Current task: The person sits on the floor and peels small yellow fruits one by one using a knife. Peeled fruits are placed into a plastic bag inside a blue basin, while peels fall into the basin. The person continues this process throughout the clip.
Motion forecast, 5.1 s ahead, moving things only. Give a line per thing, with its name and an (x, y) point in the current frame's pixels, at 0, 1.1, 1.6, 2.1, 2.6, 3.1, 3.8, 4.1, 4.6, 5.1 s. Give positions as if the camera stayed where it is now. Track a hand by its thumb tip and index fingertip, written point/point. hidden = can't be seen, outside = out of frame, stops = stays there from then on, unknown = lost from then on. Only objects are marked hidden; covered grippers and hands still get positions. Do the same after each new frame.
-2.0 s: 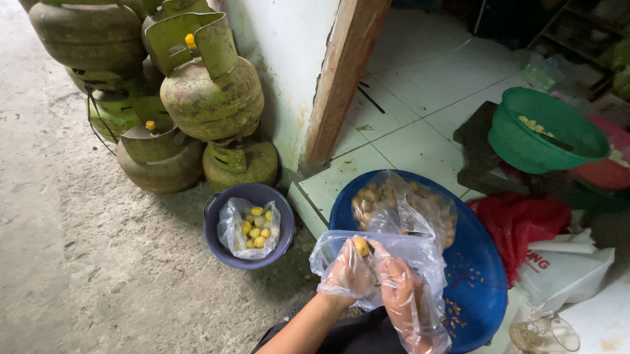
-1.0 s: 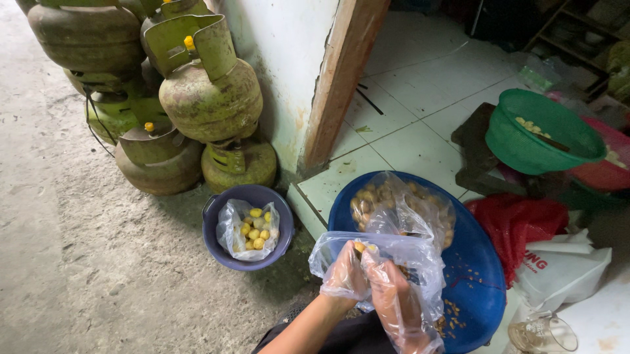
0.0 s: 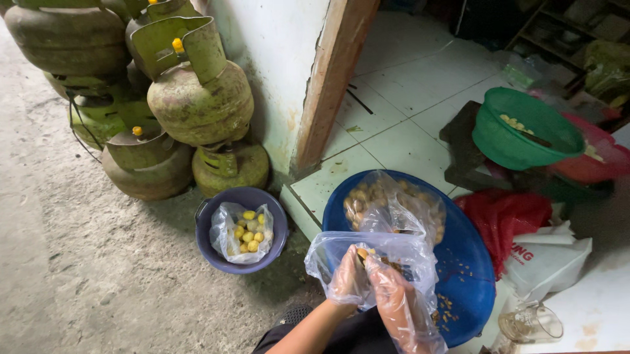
small yellow fruit: (362, 253) (357, 258) (353, 256) (362, 262) (356, 259) (359, 262) (353, 259) (353, 257) (359, 262) (351, 260)
left hand: (351, 246)/(370, 252) (347, 248)/(363, 251) (338, 249)/(358, 256) (349, 251)/(366, 255) (341, 245)/(360, 255) (347, 247)/(364, 252) (336, 243)/(354, 252) (338, 246)/(355, 253) (346, 249)/(364, 257) (330, 248)/(352, 252)

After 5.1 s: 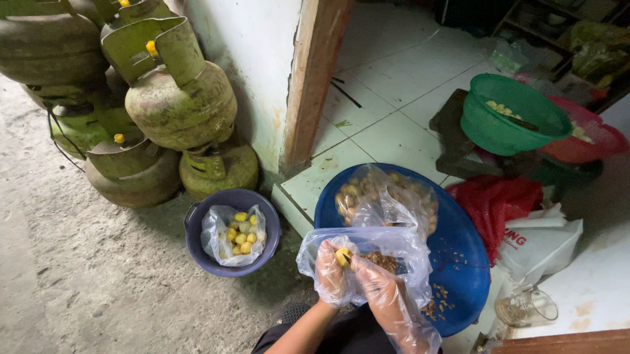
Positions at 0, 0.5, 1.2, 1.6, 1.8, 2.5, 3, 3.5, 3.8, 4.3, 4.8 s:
small yellow fruit: (343, 257) (341, 257) (348, 256) (357, 257) (350, 254) (358, 249) (366, 246) (354, 245) (355, 248) (357, 248) (367, 257)
small knife: (348, 259) (346, 259) (352, 253) (373, 243) (382, 242) (393, 249) (382, 248) (355, 252) (354, 255) (358, 253) (368, 244)
left hand: (322, 246)/(344, 249) (321, 246)/(341, 251) (332, 243)/(349, 249) (339, 244)/(359, 252) (331, 244)/(350, 244) (353, 240)/(365, 239) (362, 241)/(376, 233) (343, 239)/(367, 242) (345, 244)/(366, 247) (347, 241)/(366, 247) (354, 253)/(376, 254)
right hand: (361, 273)/(356, 261) (358, 272)/(353, 259) (362, 264)/(358, 249) (380, 257)/(376, 244) (393, 262)/(387, 245) (405, 260)/(399, 251) (396, 261)/(390, 249) (367, 269)/(363, 253) (365, 271)/(360, 255) (368, 269)/(363, 254) (380, 258)/(374, 244)

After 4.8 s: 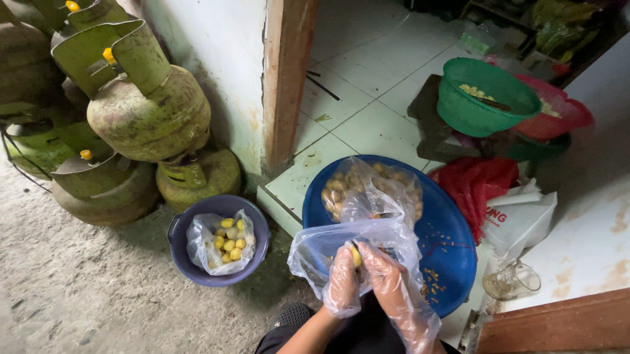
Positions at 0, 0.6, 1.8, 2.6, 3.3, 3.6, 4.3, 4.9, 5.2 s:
small yellow fruit: (355, 257) (339, 252) (337, 254) (348, 262) (345, 261) (357, 263) (350, 256) (348, 251) (345, 251)
small knife: (354, 245) (339, 259) (337, 261) (347, 253) (347, 255) (359, 245) (376, 246) (374, 248) (365, 251)
left hand: (342, 255)/(365, 253) (333, 247)/(345, 244) (322, 245)/(343, 246) (335, 253)/(351, 248) (336, 250)/(349, 245) (345, 250)/(360, 252) (347, 244)/(356, 246) (337, 242)/(356, 245) (331, 242)/(352, 245)
right hand: (368, 258)/(361, 244) (355, 273)/(349, 258) (352, 274)/(347, 259) (359, 265)/(354, 250) (358, 267)/(353, 252) (369, 259)/(364, 246) (389, 265)/(385, 247) (385, 263)/(381, 249) (378, 264)/(373, 249)

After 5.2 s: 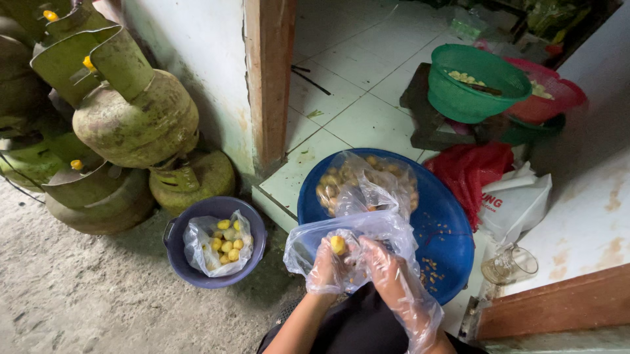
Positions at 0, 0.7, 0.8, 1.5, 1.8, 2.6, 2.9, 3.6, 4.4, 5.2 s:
small knife: (355, 243) (331, 250) (330, 251) (333, 250) (335, 250) (331, 253) (330, 256) (335, 249) hidden (332, 256)
left hand: (324, 237)/(344, 239) (320, 239)/(341, 238) (322, 240)/(340, 239) (326, 245)/(343, 246) (332, 247)/(347, 246) (318, 242)/(336, 243) (320, 244)/(337, 246) (327, 248)/(338, 248) (319, 240)/(336, 242) (323, 243)/(341, 245)
right hand: (367, 256)/(363, 241) (347, 264)/(341, 251) (344, 263)/(337, 251) (345, 260)/(344, 253) (347, 259)/(341, 248) (345, 266)/(341, 253) (344, 270)/(337, 254) (348, 263)/(343, 248) (348, 267)/(343, 253) (343, 267)/(343, 253)

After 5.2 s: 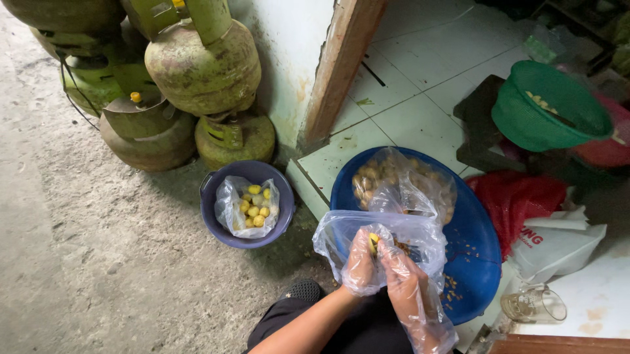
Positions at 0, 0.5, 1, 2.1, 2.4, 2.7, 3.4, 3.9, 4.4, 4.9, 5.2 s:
small yellow fruit: (373, 243) (373, 240) (376, 244) (375, 246) (387, 254) (374, 240) (387, 237) (391, 239) stops
small knife: (374, 247) (376, 245) (378, 245) (379, 245) (391, 241) (391, 243) (389, 248) (399, 244) (402, 242) (398, 242) (396, 243)
left hand: (364, 231)/(381, 237) (361, 229)/(380, 234) (368, 233)/(383, 235) (361, 231)/(376, 234) (376, 240)/(392, 241) (364, 229)/(381, 237) (378, 229)/(396, 231) (383, 232)/(401, 233) (384, 237)/(399, 234) (385, 240)/(400, 239) (381, 236)/(399, 237)
right hand: (385, 260)/(386, 246) (389, 262)/(385, 248) (389, 260)/(387, 244) (392, 261)/(388, 245) (403, 254)/(398, 242) (401, 257)/(397, 243) (400, 264)/(395, 251) (410, 263)/(407, 249) (413, 257)/(410, 245) stops

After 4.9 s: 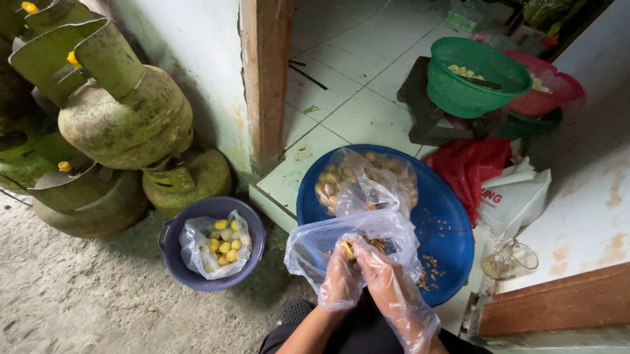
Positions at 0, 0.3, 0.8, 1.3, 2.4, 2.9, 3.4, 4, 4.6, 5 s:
small yellow fruit: (348, 250) (345, 249) (340, 249) (342, 254) (337, 252) (332, 254) (336, 256) (334, 256) (332, 254) (330, 247)
small knife: (345, 251) (343, 252) (341, 253) hidden (335, 256) (332, 257) (334, 256) (338, 254) (334, 256) (331, 258)
left hand: (340, 248)/(355, 242) (336, 245)/(354, 241) (329, 245)/(347, 244) (330, 249)/(348, 245) (322, 245)/(340, 246) (318, 246)/(337, 248) (323, 247)/(343, 248) (323, 246)/(339, 249) (317, 247)/(335, 244) (317, 249)/(336, 241)
right hand: (361, 257)/(355, 243) (362, 257)/(356, 245) (354, 265)/(352, 254) (354, 263)/(348, 249) (349, 270)/(345, 258) (343, 268)/(345, 255) (352, 265)/(349, 253) (351, 268)/(347, 256) (351, 266)/(346, 252) (345, 272)/(340, 256)

